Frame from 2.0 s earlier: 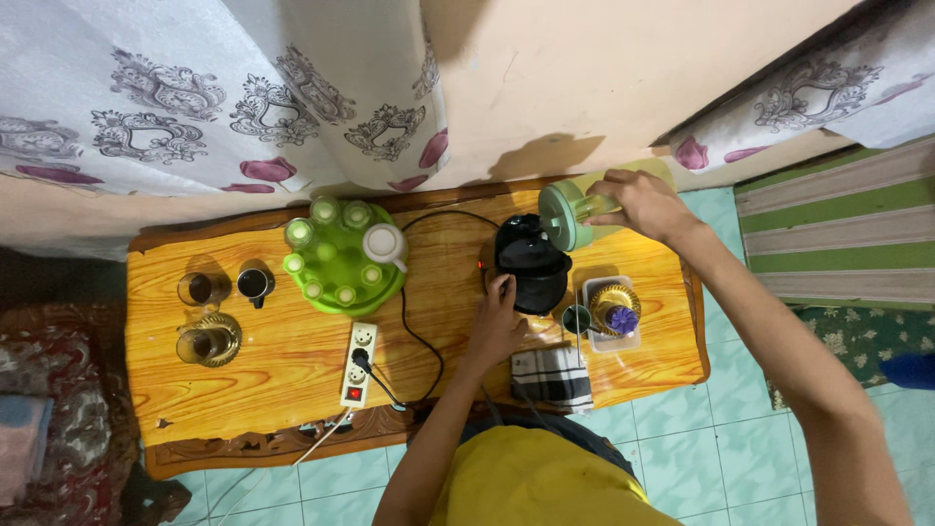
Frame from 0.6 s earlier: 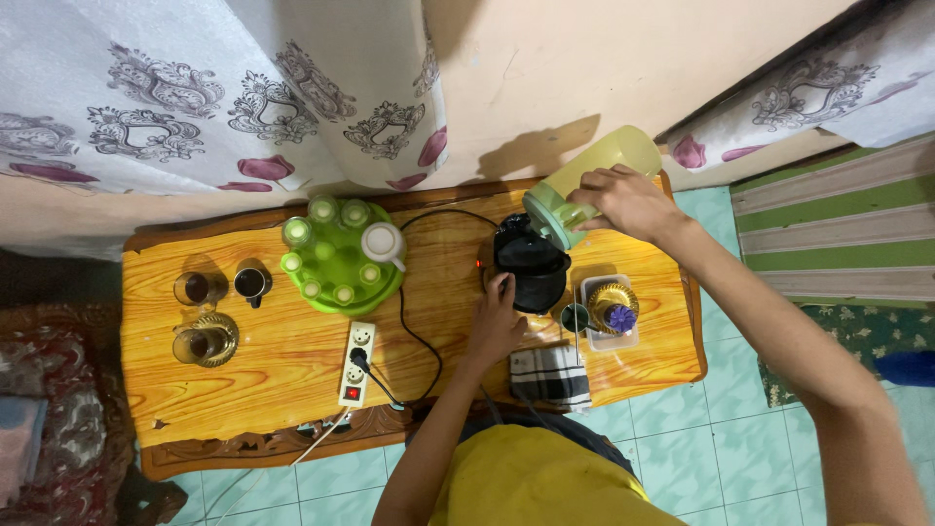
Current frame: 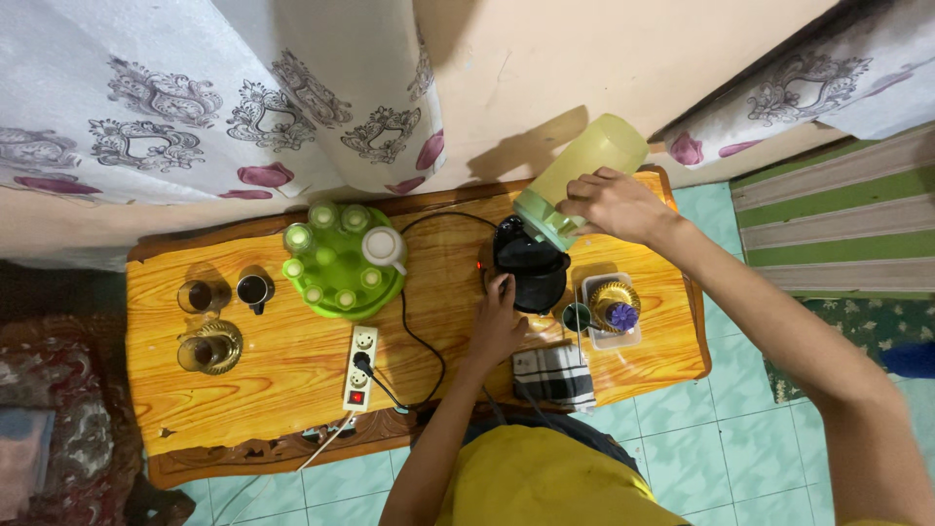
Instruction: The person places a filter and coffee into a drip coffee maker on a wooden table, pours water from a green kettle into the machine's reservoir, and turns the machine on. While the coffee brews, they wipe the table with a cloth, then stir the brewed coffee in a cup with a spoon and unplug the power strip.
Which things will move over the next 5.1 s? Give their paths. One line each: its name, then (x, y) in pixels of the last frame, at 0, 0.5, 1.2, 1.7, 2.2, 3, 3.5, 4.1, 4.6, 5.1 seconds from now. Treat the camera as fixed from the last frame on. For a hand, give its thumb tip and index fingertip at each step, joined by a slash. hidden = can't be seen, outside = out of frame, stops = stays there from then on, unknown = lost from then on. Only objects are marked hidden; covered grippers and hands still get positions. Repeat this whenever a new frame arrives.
green plastic pitcher: (581, 178) (586, 170) (584, 207) (645, 238) (590, 240) (595, 248) stops
left hand: (527, 318)/(512, 275) (526, 319)/(512, 277) (527, 322)/(510, 274) (516, 316)/(509, 274) (515, 306)/(512, 271) (517, 308)/(514, 270) (510, 302)/(512, 269) (502, 244)/(505, 215) (497, 245)/(501, 215) (481, 287)/(464, 264)
right hand: (578, 238)/(566, 212) (591, 239)/(571, 215) (580, 244)/(576, 217) (716, 224)/(706, 225) (598, 241)/(620, 230) (578, 232)/(553, 238) (573, 220)/(564, 210) (565, 240)/(566, 207) (566, 237)/(564, 211) (549, 386)/(543, 350)

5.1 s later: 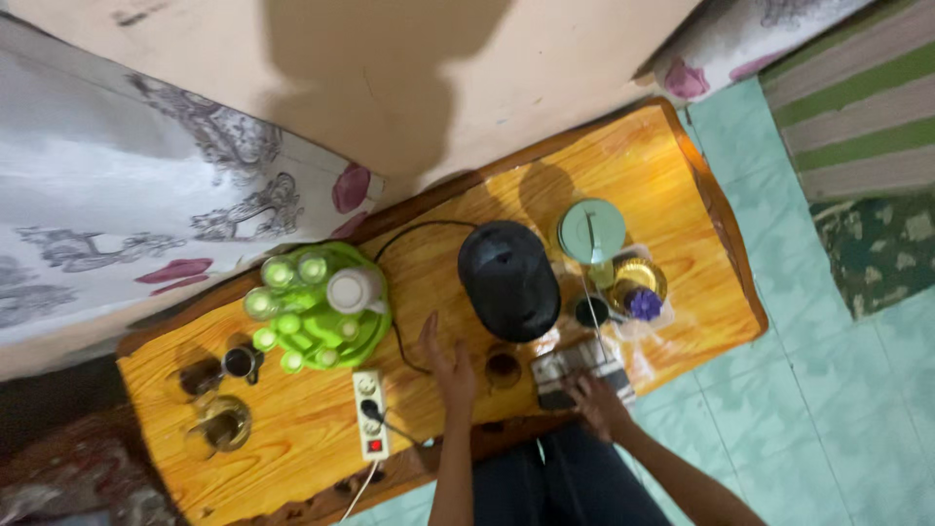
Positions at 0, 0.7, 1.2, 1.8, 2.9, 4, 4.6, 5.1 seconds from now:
checkered cloth: (579, 376) (609, 427) (553, 291) (559, 327) (552, 318) (581, 308) (558, 326) (571, 312)
left hand: (459, 334)/(432, 312) (451, 323)/(440, 302) (452, 317)/(412, 290) (467, 366)/(438, 339) (480, 390)/(472, 369) (485, 405)/(479, 380) (463, 350)/(451, 323) (470, 318)/(461, 289)
right hand: (571, 414)/(555, 373) (608, 422)/(591, 377) (523, 278)/(501, 246) (521, 323)/(495, 286) (534, 356)/(489, 342) (543, 342)/(511, 315) (529, 360)/(499, 336) (546, 339)/(519, 311)

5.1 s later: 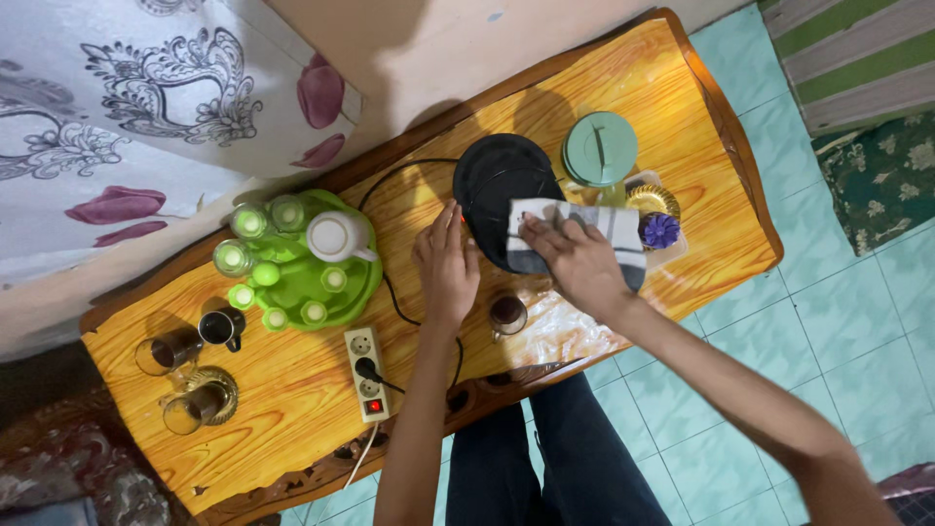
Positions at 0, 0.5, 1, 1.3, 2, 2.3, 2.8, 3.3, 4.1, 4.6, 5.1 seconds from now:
checkered cloth: (580, 240) (594, 227) (591, 222) (600, 206) (538, 239) (546, 178) (602, 236) (622, 369) (588, 300) (589, 309) (592, 316)
left hand: (468, 241)/(456, 207) (458, 244)/(459, 210) (456, 237)/(459, 210) (457, 241)/(460, 211) (448, 236)/(459, 211) (448, 243)/(458, 213) (455, 246)/(459, 214) (455, 311)/(427, 284) (522, 384)/(513, 362) (489, 353)/(480, 335) (455, 259)/(452, 232)
right hand: (559, 255)/(526, 223) (568, 230)/(537, 203) (576, 223)/(540, 189) (578, 217)/(547, 180) (520, 258)/(483, 224) (519, 198)/(487, 168) (584, 257)/(552, 217) (610, 354)/(611, 323) (544, 339)/(577, 295) (557, 295)/(566, 273) (525, 251)/(527, 231)

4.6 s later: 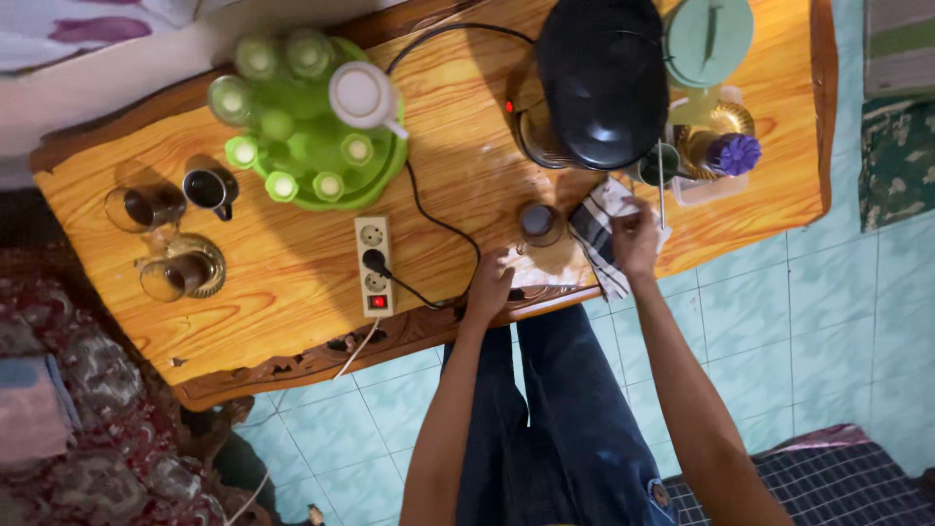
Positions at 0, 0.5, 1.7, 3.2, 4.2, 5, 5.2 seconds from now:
glass carafe with black lid: (549, 134) (545, 131) (555, 113) (591, 168) (608, 190) (621, 243) (607, 244)
left hand: (520, 257)/(513, 237) (505, 145)/(506, 112) (515, 101)/(504, 64) (564, 160)/(553, 125) (518, 179)/(495, 156) (532, 251)/(526, 245) (530, 250)/(526, 246)
right hand: (607, 206)/(624, 182) (589, 147)/(598, 123) (597, 140)/(592, 126) (584, 164)/(595, 159) (626, 227)/(640, 228) (659, 275)/(676, 258) (640, 268)/(653, 247)

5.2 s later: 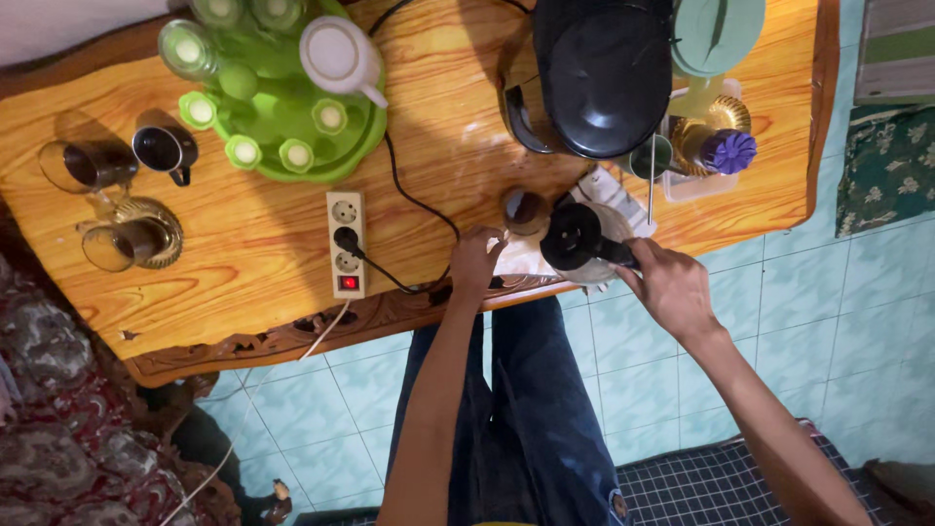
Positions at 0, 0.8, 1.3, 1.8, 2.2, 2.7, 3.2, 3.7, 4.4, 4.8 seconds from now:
glass carafe with black lid: (584, 241) (567, 230) (563, 226) (548, 227) (549, 228) (547, 229) (557, 228) (596, 206) (596, 163) (577, 161)
right hand: (616, 269)/(631, 248) (569, 239)/(597, 224) (560, 234)/(589, 221) (549, 230)/(577, 213) (546, 227)/(574, 209) (538, 222)/(565, 205) (572, 225)/(600, 209) (625, 245)/(646, 243) (594, 199)/(608, 188) (573, 168)/(594, 154)

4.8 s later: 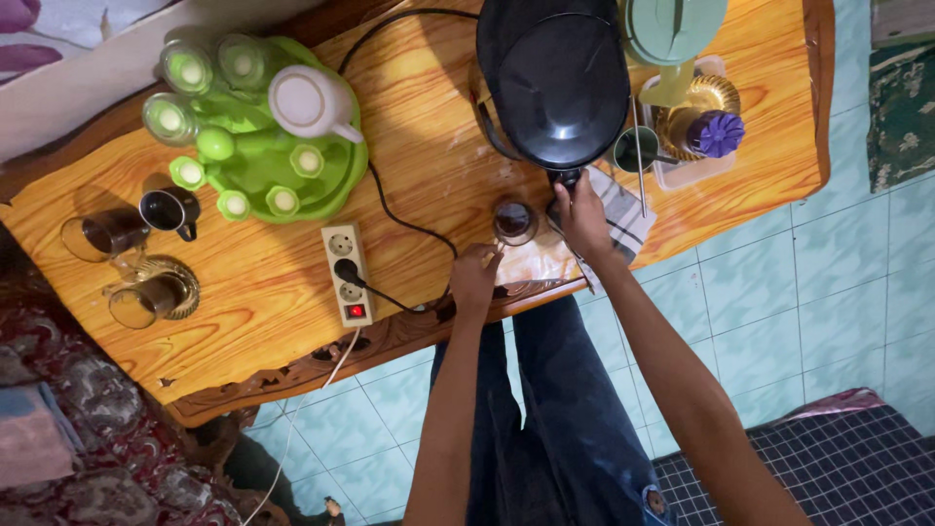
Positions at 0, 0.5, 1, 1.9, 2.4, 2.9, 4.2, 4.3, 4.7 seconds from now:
glass carafe with black lid: (555, 164) (569, 171) (575, 170) hidden hidden hidden hidden hidden hidden
long metal spoon: (638, 156) (638, 156) (638, 156) (641, 153) (630, 277) (539, 210) stops
left hand: (504, 248)/(499, 244) (505, 246)/(500, 241) (511, 243)/(504, 238) (512, 241)/(507, 236) (491, 226)/(488, 216) stops
right hand: (551, 172)/(573, 154) (559, 174)/(581, 149) (567, 167)/(591, 132) (632, 183)/(673, 154) (641, 276)/(648, 267) (539, 221)/(535, 207) (552, 204)/(545, 194) (544, 209)/(535, 196) (542, 204)/(538, 195)

